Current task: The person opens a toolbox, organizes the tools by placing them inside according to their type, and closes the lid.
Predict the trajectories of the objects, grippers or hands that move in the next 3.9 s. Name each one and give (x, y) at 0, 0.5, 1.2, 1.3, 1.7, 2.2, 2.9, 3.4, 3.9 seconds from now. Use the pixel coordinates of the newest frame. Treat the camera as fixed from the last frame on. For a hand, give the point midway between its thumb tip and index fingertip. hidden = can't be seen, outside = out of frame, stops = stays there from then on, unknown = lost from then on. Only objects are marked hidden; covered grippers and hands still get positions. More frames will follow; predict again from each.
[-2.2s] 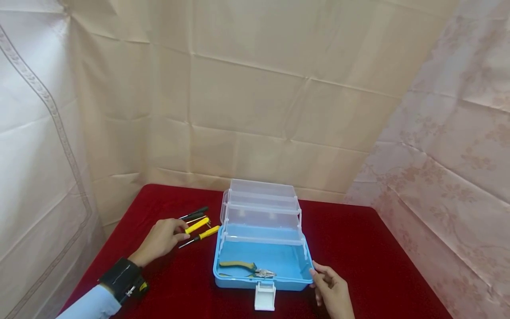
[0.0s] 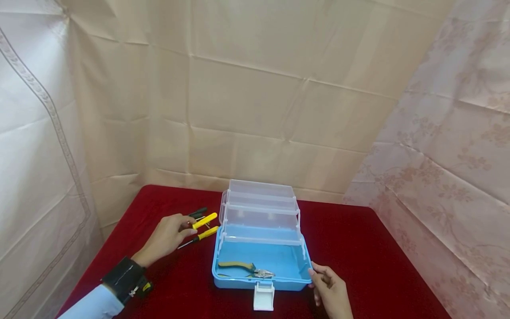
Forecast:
yellow-handled screwdriver: (194, 226) (198, 225) (200, 225) (201, 225) (203, 226) (207, 225) (215, 223) (220, 224) hidden
left hand: (198, 230) (201, 229) (203, 229) (204, 229) (207, 230) (210, 229) (218, 227) (223, 227) unknown

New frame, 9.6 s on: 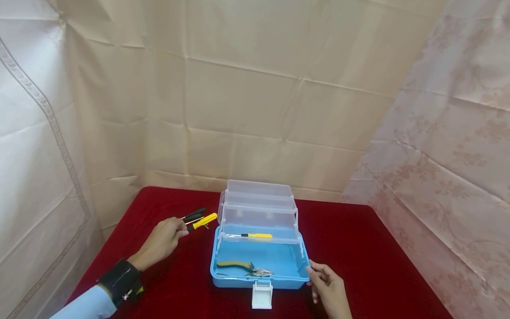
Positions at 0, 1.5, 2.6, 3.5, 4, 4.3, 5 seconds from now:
yellow-handled screwdriver: (194, 226) (206, 222) (215, 220) (222, 220) (224, 221) (229, 220) (231, 221)
left hand: (187, 235) (200, 230) (208, 227) (215, 226) (218, 227) (222, 227) (225, 227)

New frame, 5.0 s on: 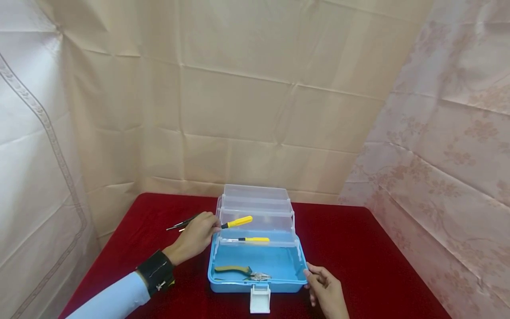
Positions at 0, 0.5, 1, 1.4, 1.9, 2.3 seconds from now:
yellow-handled screwdriver: (228, 225) (231, 225) (237, 226) (239, 225) (243, 225) hidden
left hand: (223, 231) (225, 230) (230, 230) (231, 229) (236, 230) unknown

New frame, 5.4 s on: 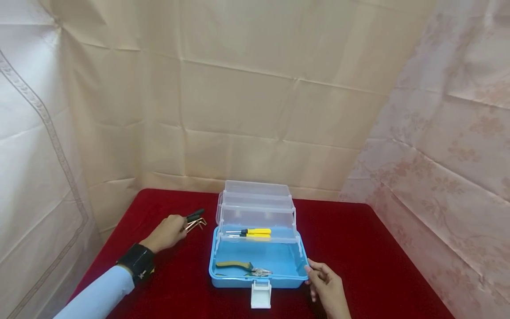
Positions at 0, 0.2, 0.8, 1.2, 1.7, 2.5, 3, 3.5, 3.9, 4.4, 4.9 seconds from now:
brass-colored hex key: (192, 222) (192, 222) (194, 221) (195, 217) (197, 212) (201, 206) (202, 203) (203, 203) (205, 202) (209, 202) (213, 203)
left hand: (185, 233) (188, 229) (193, 227) (195, 223) (197, 217) (200, 213) (202, 209) (203, 208) (204, 207) (209, 207) (213, 206)

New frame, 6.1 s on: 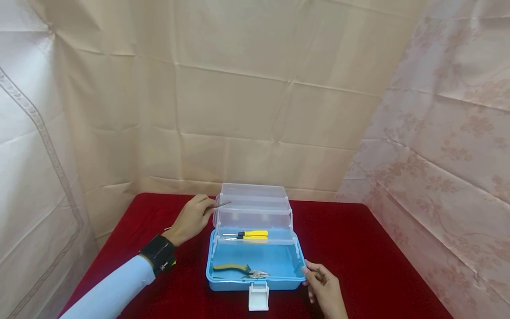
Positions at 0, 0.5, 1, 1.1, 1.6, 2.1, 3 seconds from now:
brass-colored hex key: (219, 206) (220, 205) (223, 204) (224, 204) (229, 202) (233, 204) hidden
left hand: (218, 209) (220, 208) (223, 206) (224, 206) (229, 204) (232, 205) unknown

